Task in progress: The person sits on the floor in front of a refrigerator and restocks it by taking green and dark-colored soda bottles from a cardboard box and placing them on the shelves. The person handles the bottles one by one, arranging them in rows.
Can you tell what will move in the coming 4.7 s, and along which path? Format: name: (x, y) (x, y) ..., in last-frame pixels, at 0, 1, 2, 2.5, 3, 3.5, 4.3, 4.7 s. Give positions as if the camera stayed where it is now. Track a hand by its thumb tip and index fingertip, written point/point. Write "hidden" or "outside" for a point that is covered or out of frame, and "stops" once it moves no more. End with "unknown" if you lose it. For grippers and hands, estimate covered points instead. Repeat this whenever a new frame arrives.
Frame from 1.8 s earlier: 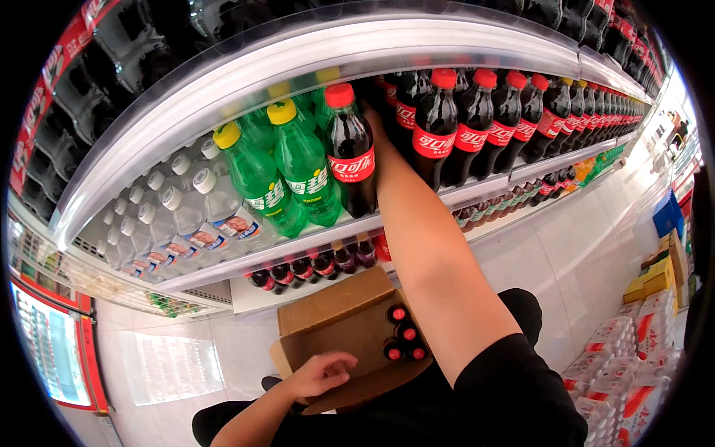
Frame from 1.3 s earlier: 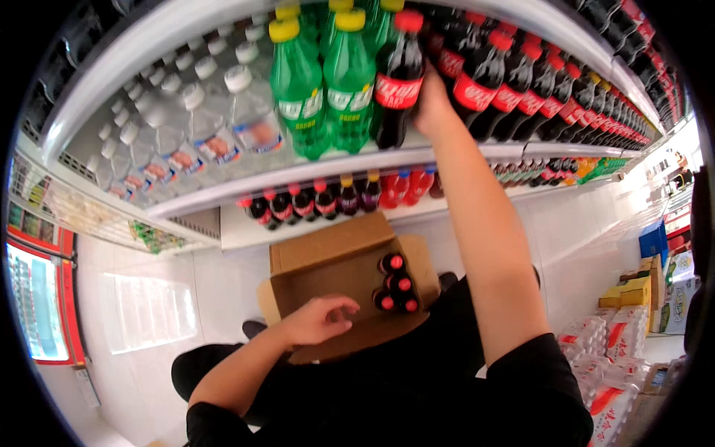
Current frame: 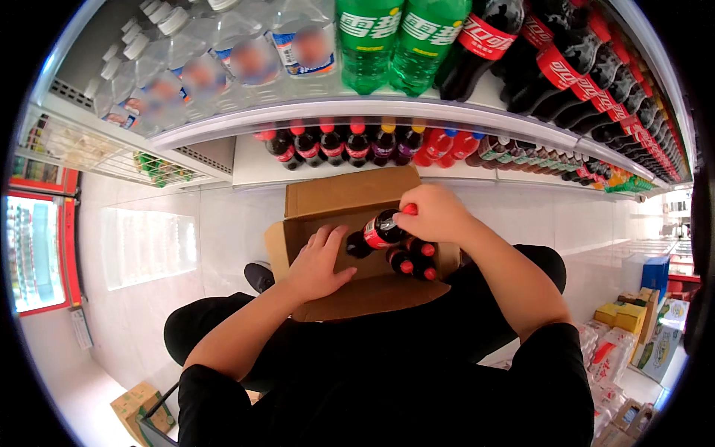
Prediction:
Coca-Cola bottle with red cap: (380, 230) (392, 206) (521, 82) (520, 42) (505, 32) (493, 7) outside outside
left hand: (351, 264)/(343, 231) (368, 265)/(362, 227) (365, 274)/(375, 256) (365, 276)/(375, 257) (363, 281)/(374, 261) (365, 279)/(375, 260) (344, 178)/(368, 134) (343, 174)/(366, 117)
right hand: (398, 217)/(409, 214) (381, 247)/(399, 186) (499, 92)/(541, 75) (534, 16)/(558, 9) outside outside outside (465, 162)/(464, 147)

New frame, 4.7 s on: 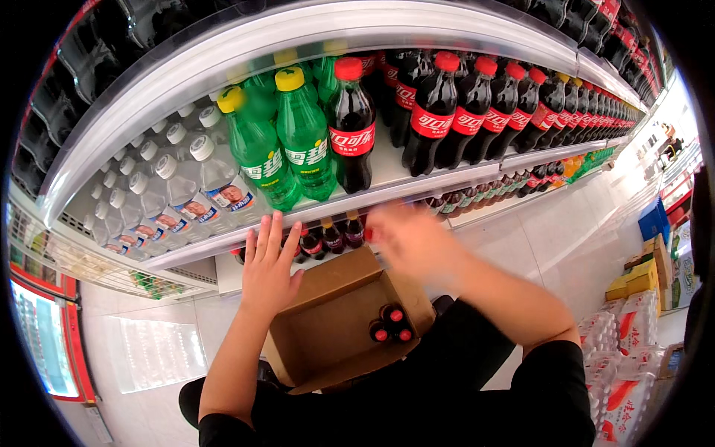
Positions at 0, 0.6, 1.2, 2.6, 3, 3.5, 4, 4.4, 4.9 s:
Coca-Cola bottle with red cap: (393, 314) (390, 315) (369, 302) (372, 267) (432, 202) (407, 146) (399, 132) (397, 128) (390, 109)
left hand: (297, 272)/(299, 224) (294, 277)/(299, 233) (361, 329)/(358, 299) (348, 316)/(332, 275) (340, 316)/(343, 288) (344, 319)/(348, 292) stops
right hand: (381, 239)/(376, 227) (396, 322)/(392, 318) (380, 293)/(378, 284) (351, 307)/(355, 263) (397, 206)/(423, 164) (387, 172)/(410, 139) (386, 152)/(429, 107) (379, 144)/(428, 96) (383, 153)/(402, 113)

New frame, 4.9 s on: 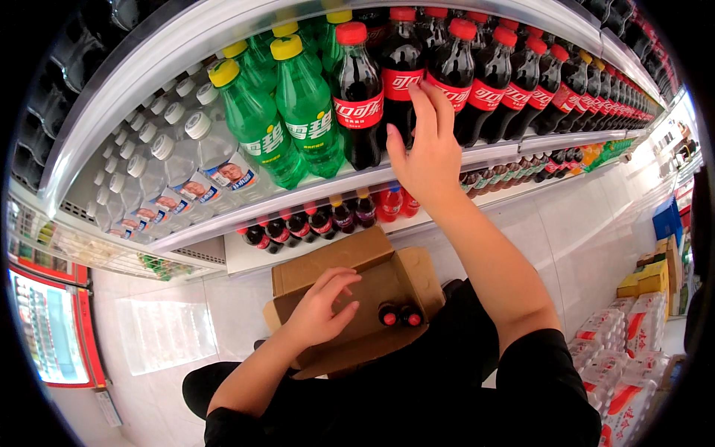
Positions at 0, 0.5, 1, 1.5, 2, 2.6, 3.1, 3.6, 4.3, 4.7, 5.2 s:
Coca-Cola bottle with red cap: (402, 80) (396, 81) (391, 67) (381, 53) hidden hidden hidden hidden hidden hidden hidden
Coca-Cola bottle with red cap: (388, 314) (388, 314) (388, 314) (388, 314) (388, 314) (382, 310) (350, 310) (355, 307) (342, 264) (397, 235) (461, 170)
left hand: (353, 304)/(359, 279) (354, 308)/(360, 283) (351, 310)/(357, 286) (352, 315)/(360, 291) (350, 338)/(353, 320) (351, 340)/(354, 325) (345, 333)/(336, 302) (325, 352)/(372, 349) (360, 319)/(337, 292) (339, 311)/(325, 281) (346, 315)/(350, 301)
right hand: (394, 127)/(415, 85) (400, 150)/(400, 138) (391, 124)/(380, 106) (382, 83)/(374, 84) (384, 284)/(381, 274) (392, 317)/(391, 315) (358, 293)/(366, 290) (377, 244)/(375, 251) (343, 313)/(336, 264) (358, 268)/(366, 220) (415, 180)/(442, 146)

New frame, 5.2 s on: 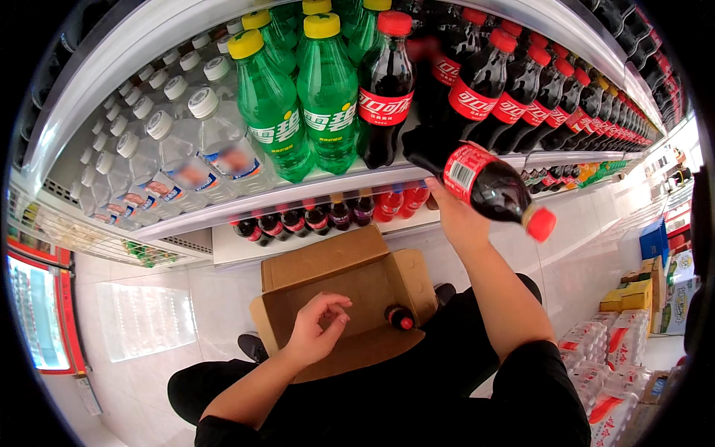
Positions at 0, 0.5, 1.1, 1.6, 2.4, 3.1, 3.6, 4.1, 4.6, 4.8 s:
Coca-Cola bottle with red cap: (475, 179) (456, 140) (436, 100) (425, 69) stops
Coca-Cola bottle with red cap: (400, 317) (400, 317) (400, 317) (400, 317) (393, 319) (374, 312) (370, 302) (382, 314) (353, 268) (381, 236)
left hand: (341, 317)/(347, 302) (345, 319)/(349, 307) (349, 320)/(353, 308) (348, 323)/(353, 313) (350, 337)/(354, 326) (346, 335)/(345, 316) (357, 355)/(366, 322) (346, 383)/(385, 356) (345, 348)/(352, 310) (347, 334)/(351, 293)
right hand: (425, 183)/(455, 152) (420, 153)/(439, 138) (442, 126)/(469, 105) (432, 142)/(432, 114) (405, 330)/(398, 326) (383, 301)/(376, 293) (380, 240)/(377, 233) (417, 240)/(396, 215) (342, 327)/(338, 264) (358, 287)/(365, 233)

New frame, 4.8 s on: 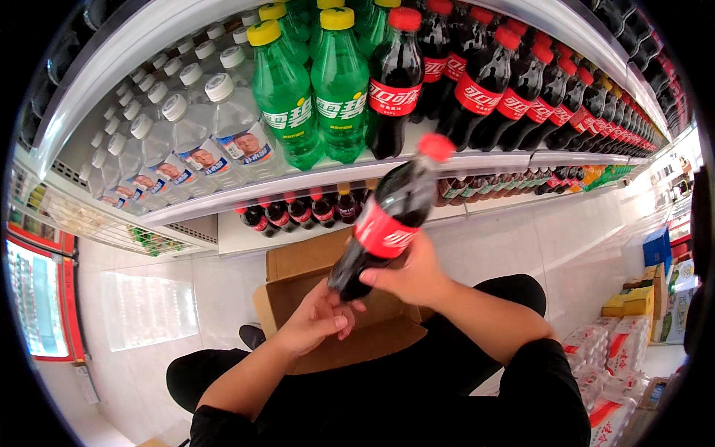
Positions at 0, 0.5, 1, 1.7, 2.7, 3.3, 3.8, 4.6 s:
Coca-Cola bottle with red cap: (387, 223) (474, 164) (449, 94) (440, 90) stops
left hand: (349, 322)/(355, 283) (353, 319)/(362, 307) (353, 320)/(362, 309) (289, 333)/(275, 324) (320, 351)/(299, 334) (321, 348)/(298, 331) (309, 340)/(296, 325) (308, 337)/(295, 324)
right hand: (363, 275)/(371, 222) (432, 171)/(467, 132) (452, 129)/(473, 103) (377, 215)/(371, 205) (398, 277)/(396, 254) (407, 288)/(407, 276) (412, 187)/(418, 163) (384, 215)/(384, 184)

